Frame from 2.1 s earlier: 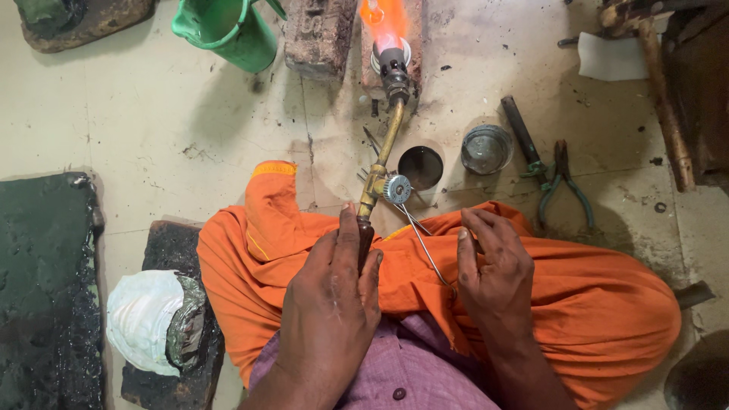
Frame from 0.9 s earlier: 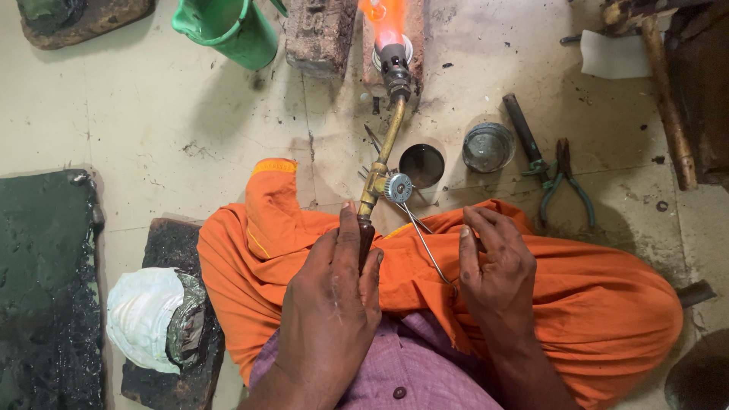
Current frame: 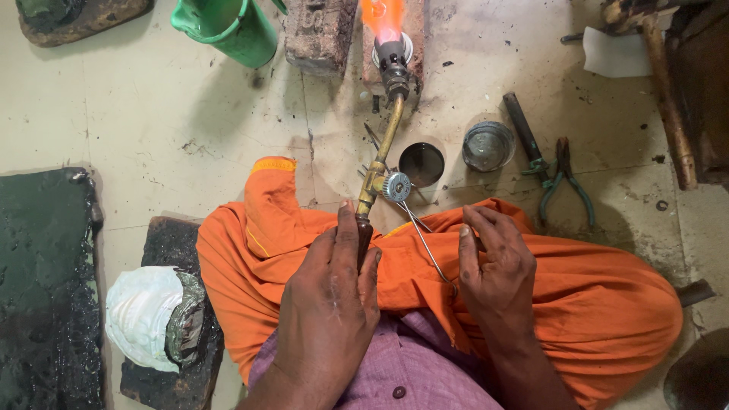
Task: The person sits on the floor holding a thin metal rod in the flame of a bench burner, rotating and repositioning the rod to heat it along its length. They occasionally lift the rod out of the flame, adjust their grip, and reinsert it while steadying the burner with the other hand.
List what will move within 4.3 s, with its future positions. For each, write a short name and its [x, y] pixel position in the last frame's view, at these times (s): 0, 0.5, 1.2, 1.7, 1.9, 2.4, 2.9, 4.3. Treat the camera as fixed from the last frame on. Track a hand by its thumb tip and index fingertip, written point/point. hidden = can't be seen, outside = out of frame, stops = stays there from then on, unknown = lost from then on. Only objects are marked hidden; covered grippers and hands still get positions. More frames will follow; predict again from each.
brass gas torch: [378, 170] [378, 171] [343, 175] [306, 164] [289, 157] [278, 150] [278, 167] [296, 144]
long metal tweezers: [401, 205] [401, 205] [401, 205] [401, 205] [401, 205] [401, 205] [401, 205] [393, 185]
left hand: [374, 257]/[345, 202] [374, 257]/[343, 205] [331, 264]/[310, 219] [284, 241]/[277, 195] [267, 229]/[264, 186] [255, 219]/[262, 182] [251, 231]/[257, 193] [274, 223]/[276, 185]
right hand: [465, 229]/[467, 207] [466, 229]/[468, 207] [465, 227]/[466, 207] [460, 222]/[462, 202] [462, 221]/[465, 202] [463, 223]/[468, 203] [563, 177]/[564, 163] [411, 203]/[414, 201]

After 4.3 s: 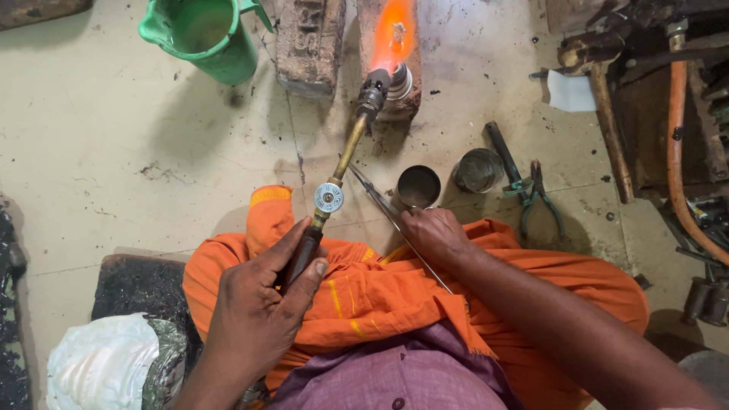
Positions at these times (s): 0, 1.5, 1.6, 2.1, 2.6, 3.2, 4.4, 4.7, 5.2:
brass gas torch: [335, 181] [324, 185] [332, 187] [338, 183] [348, 181] [355, 183] [439, 180] [504, 110] [653, 35]
long metal tweezers: [385, 205] [451, 240] [456, 236] [467, 227] [467, 225] [471, 223] [510, 220] [521, 224] [527, 220]
left hand: [320, 266]/[311, 223] [303, 265]/[297, 223] [308, 268]/[304, 230] [319, 267]/[310, 224] [330, 266]/[316, 223] [338, 271]/[321, 225] [427, 278]/[403, 219] [488, 189]/[434, 203] [631, 65]/[609, 95]
right hand: [409, 224]/[410, 222] [455, 260]/[457, 240] [464, 259]/[466, 239] [476, 257]/[482, 234] [478, 257]/[484, 234] [484, 255]/[487, 231] [545, 259]/[545, 232] [562, 261]/[562, 236] [569, 255]/[569, 225]

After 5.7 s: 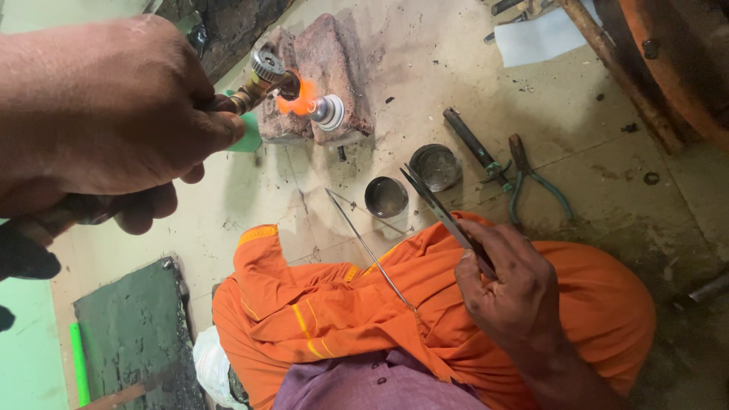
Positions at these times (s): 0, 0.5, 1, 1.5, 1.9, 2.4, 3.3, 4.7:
brass gas torch: [253, 89] [250, 84] [251, 104] [248, 101] [251, 113] [255, 114] [264, 113] [266, 217]
left hand: [240, 122]/[196, 166] [236, 113]/[196, 154] [232, 134]/[189, 177] [228, 130]/[195, 169] [229, 143]/[196, 185] [237, 153]/[192, 208] [247, 145]/[208, 192] [257, 278]/[236, 246]

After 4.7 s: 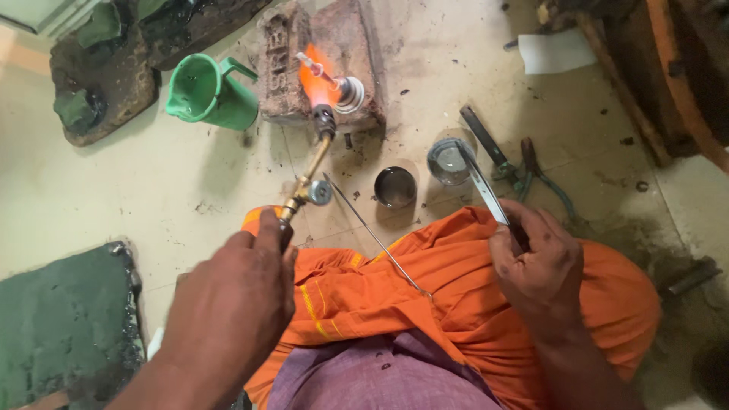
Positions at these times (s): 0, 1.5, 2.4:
brass gas torch: [304, 188] [267, 210] [269, 214]
long metal tweezers: [486, 194] [472, 185] [472, 188]
left hand: [294, 252]/[264, 218] [255, 281]/[237, 232] [257, 286]/[242, 234]
right hand: [506, 228]/[503, 203] [487, 217]/[493, 197] [487, 217]/[493, 197]

